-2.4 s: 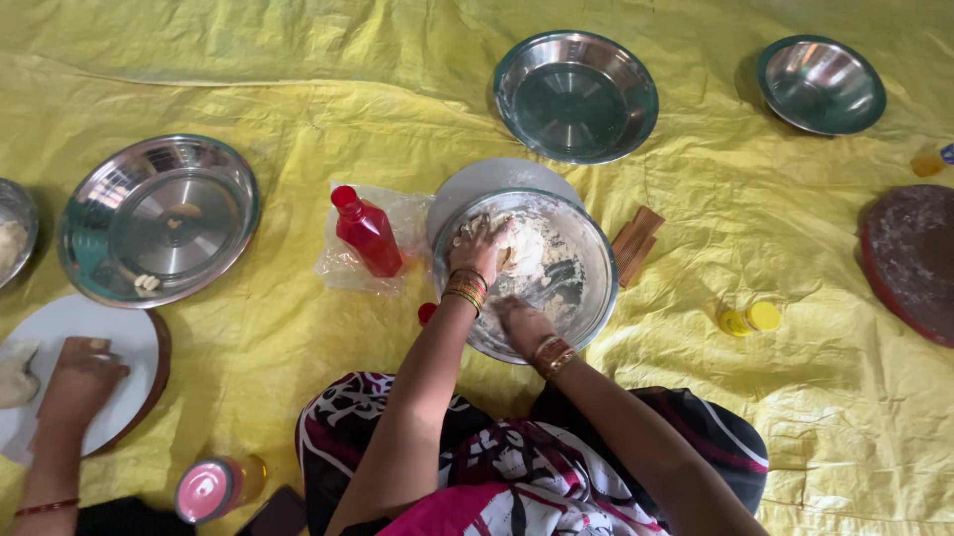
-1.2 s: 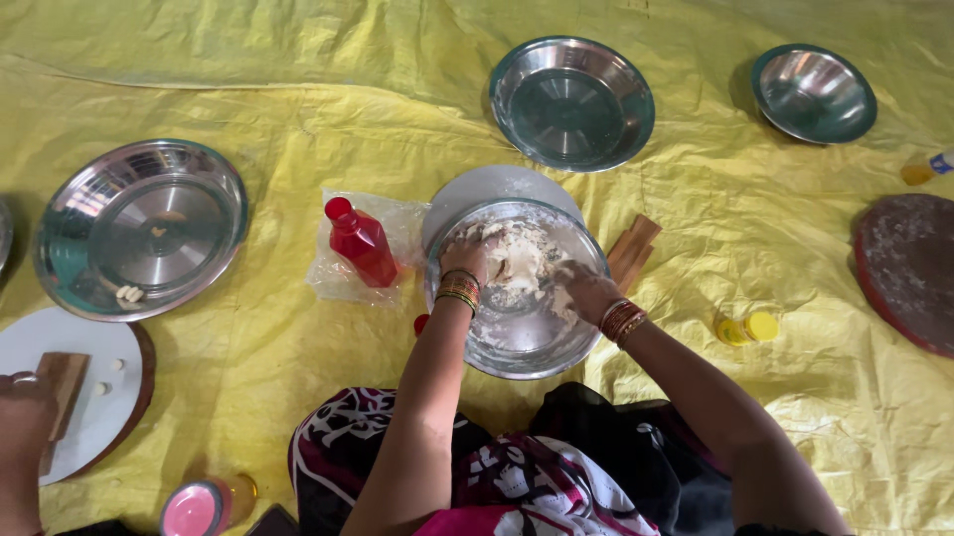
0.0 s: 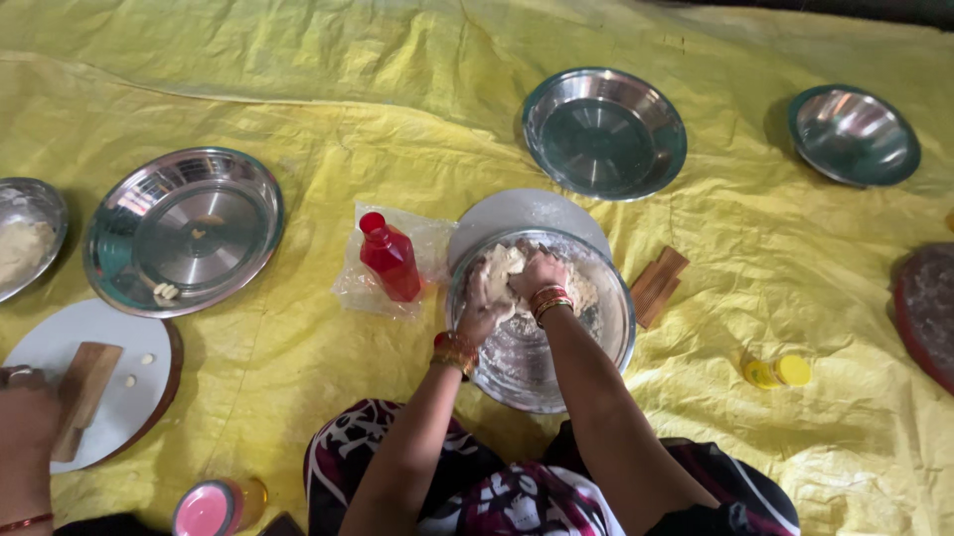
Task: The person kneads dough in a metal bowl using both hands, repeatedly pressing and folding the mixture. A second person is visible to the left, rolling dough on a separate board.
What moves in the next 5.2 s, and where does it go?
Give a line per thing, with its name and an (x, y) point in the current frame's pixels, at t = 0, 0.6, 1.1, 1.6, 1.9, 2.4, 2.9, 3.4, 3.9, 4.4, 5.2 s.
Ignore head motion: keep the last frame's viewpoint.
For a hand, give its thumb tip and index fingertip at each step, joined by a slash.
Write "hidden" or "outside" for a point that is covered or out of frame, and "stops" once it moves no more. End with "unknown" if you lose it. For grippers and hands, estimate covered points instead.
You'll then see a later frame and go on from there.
lump of pale dough: (504, 274) (543, 270) (545, 292) (543, 296) (537, 298) (535, 269) (534, 274) (543, 305) (538, 293) (544, 295) (539, 268)
left hand: (523, 295)/(490, 243) (498, 270)/(482, 245) (490, 265)/(484, 254) (522, 320)/(538, 258) (519, 305)/(547, 258) (531, 269)/(516, 248) (532, 280)/(514, 234) (510, 278)/(522, 257) (519, 306)/(536, 289) (526, 296)/(534, 253) (526, 262)/(523, 247)
right hand: (512, 276)/(526, 242) (544, 251)/(556, 217) (520, 356)/(519, 308) (551, 326)/(564, 291) (530, 334)/(548, 267) (543, 277)/(568, 265) (536, 291)/(553, 240) (542, 291)/(546, 264) (535, 332)/(526, 312) (564, 333)/(546, 257) (538, 270)/(561, 245)

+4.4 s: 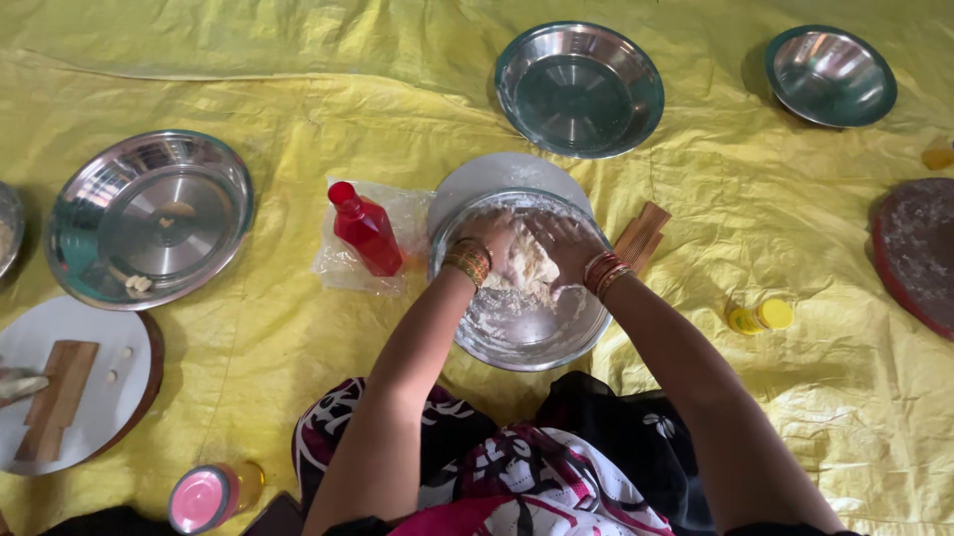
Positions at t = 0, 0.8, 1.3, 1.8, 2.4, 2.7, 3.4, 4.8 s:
lump of pale dough: (528, 261) (521, 234) (523, 235) (521, 235) (518, 267) (518, 253) (516, 235) (512, 255)
floury steel mixing bowl: (522, 278) (519, 277) (522, 276) (514, 243) (515, 246) (517, 248) (518, 250) (517, 256)
left hand: (510, 263)/(515, 218) (507, 228)/(504, 214) (522, 249)/(502, 207) (497, 260)/(519, 197) (508, 299)/(515, 235) (517, 272)/(507, 228) (504, 238)/(486, 242) (504, 288)/(488, 279)
right hand: (550, 297)/(527, 221) (521, 236)/(543, 209) (522, 247)/(549, 226) (543, 257)/(537, 225) (517, 299)/(520, 235) (507, 273)/(538, 232) (522, 238)/(548, 240) (538, 288)/(526, 268)

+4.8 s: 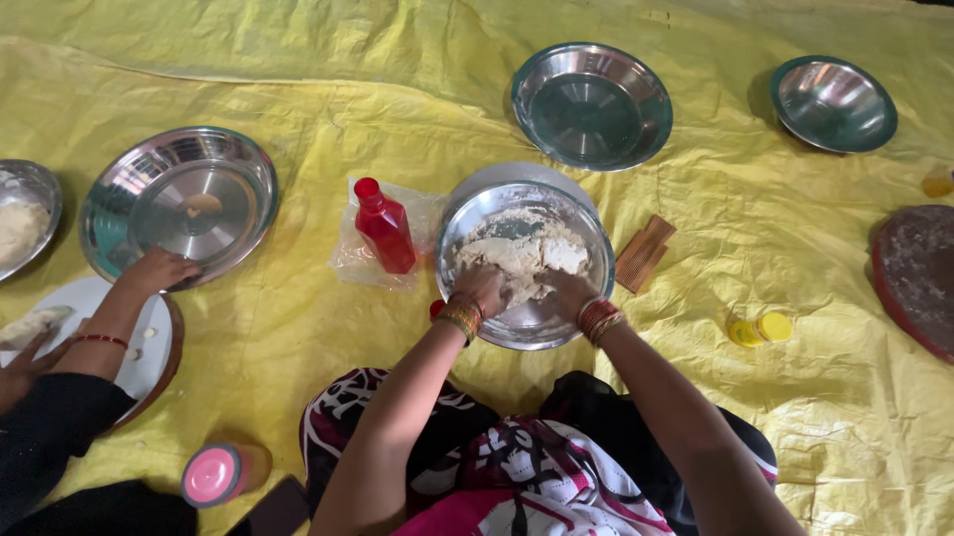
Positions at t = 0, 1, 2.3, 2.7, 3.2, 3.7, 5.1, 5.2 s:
lump of pale dough: (520, 262) (525, 247) (519, 268) (530, 259) (527, 242) (531, 247) (533, 259) (531, 259)
floury steel mixing bowl: (525, 264) (523, 279) (520, 276) (523, 278) (532, 285) stops
left hand: (511, 294)/(496, 285) (517, 253)/(512, 226) (488, 276)/(540, 236) (513, 272)/(522, 231) (522, 252)/(505, 239) (530, 265)/(508, 239) (512, 263)/(507, 243) (512, 258)/(508, 239)
right hand: (544, 295)/(533, 276) (531, 254)/(556, 236) (530, 243)/(548, 217) (519, 301)/(543, 238) (524, 246)/(556, 233) (531, 252)/(558, 227) (531, 266)/(541, 225) (536, 259)/(547, 231)

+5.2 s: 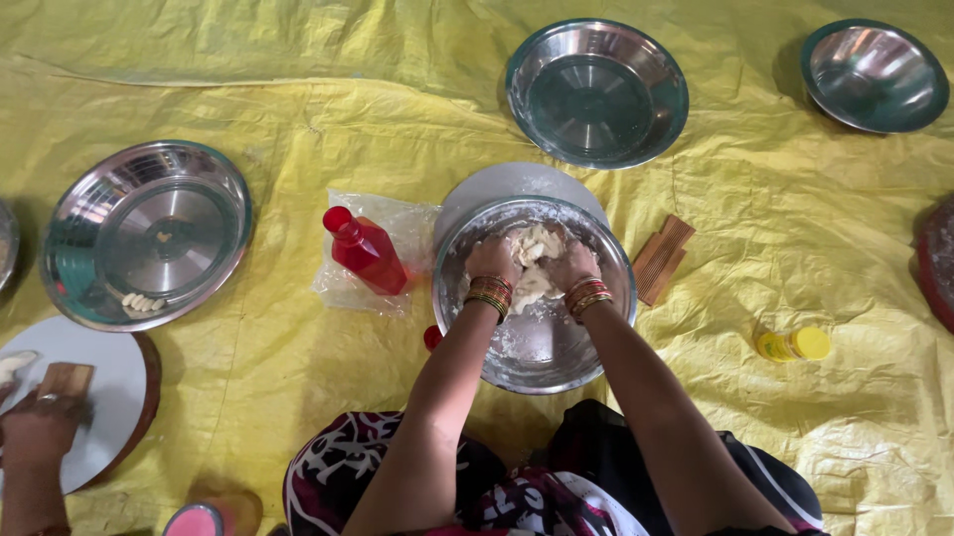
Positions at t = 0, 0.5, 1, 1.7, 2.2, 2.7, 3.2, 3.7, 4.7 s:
floury steel mixing bowl: (534, 293) (534, 297) (535, 292) (533, 287) (531, 286) (532, 291) (534, 292) (536, 278) (535, 274)
left hand: (513, 262)/(509, 241) (523, 257)/(506, 230) (535, 256)/(507, 215) (506, 274)/(531, 231) (519, 257)/(511, 224) (519, 243)/(492, 232) (538, 252)/(500, 218) (516, 270)/(499, 267) (525, 261)/(513, 224)
right hand: (539, 263)/(551, 231) (538, 243)/(566, 238) (536, 247)/(559, 204) (538, 311)/(555, 234) (534, 269)/(553, 226) (543, 243)/(569, 231) (536, 264)/(551, 211) (550, 267)/(562, 227) (537, 261)/(560, 244)

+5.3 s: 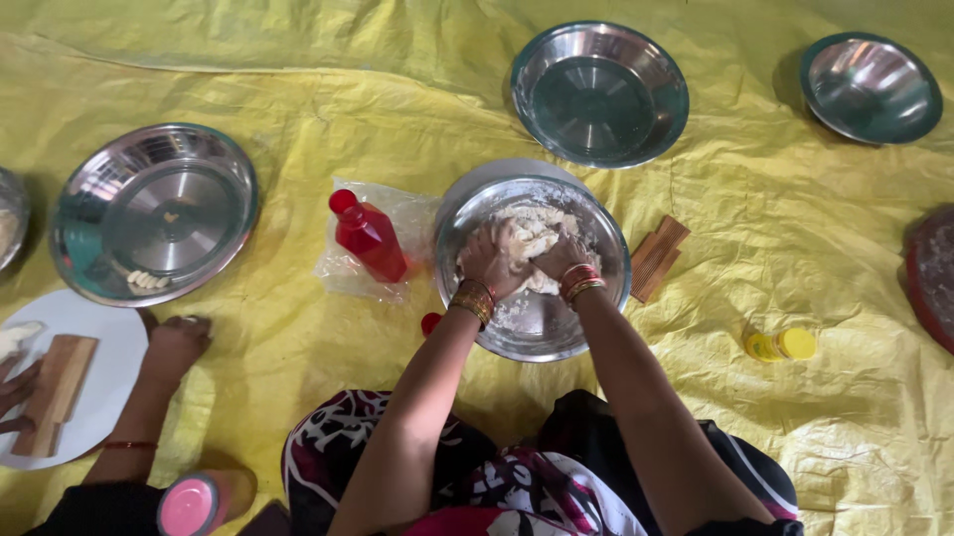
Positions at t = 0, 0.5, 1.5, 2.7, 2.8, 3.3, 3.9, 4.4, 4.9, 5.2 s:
lump of pale dough: (529, 244) (536, 266) (534, 263) (524, 250) (525, 248) (518, 258) stops
left hand: (531, 274)/(509, 221) (527, 298)/(532, 252) (525, 291)/(524, 242) (531, 299)/(523, 238) (531, 303)/(521, 238) (542, 268)/(522, 236) (513, 268)/(507, 233) (505, 274)/(513, 249) (526, 295)/(513, 257) (511, 277)/(509, 254)
right hand: (524, 261)/(558, 226) (530, 223)/(520, 217) (588, 296)/(583, 266) (548, 249)/(564, 249) (538, 255)/(550, 244) (531, 237)/(536, 227) (515, 249)/(529, 212) (523, 233)/(543, 225) (529, 226)/(549, 229) (529, 237)/(548, 225)

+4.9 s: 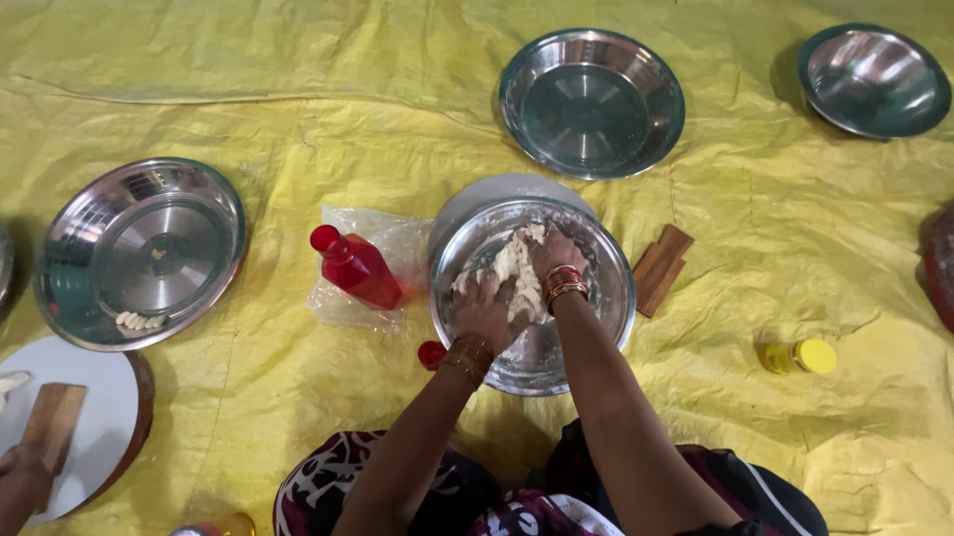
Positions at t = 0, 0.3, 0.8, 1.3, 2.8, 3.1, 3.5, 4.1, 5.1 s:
lump of pale dough: (514, 272) (518, 269) (523, 279) (522, 274) (534, 276) (531, 278) (513, 270) (512, 271) (532, 273)
left hand: (526, 313)/(511, 274) (511, 294)/(508, 270) (501, 260)/(506, 251) (518, 275)/(507, 253) (507, 261)/(506, 248) (505, 257)/(504, 252) (509, 262)/(497, 248) (548, 317)/(495, 242) (506, 269)/(510, 247)
right hand: (526, 240)/(548, 241) (527, 251)/(546, 237) (513, 324)/(543, 266) (541, 269)/(546, 246) (538, 319)/(548, 282) (540, 338)/(535, 314) (510, 302)/(520, 289) (536, 269)/(549, 261) (523, 324)/(549, 260)

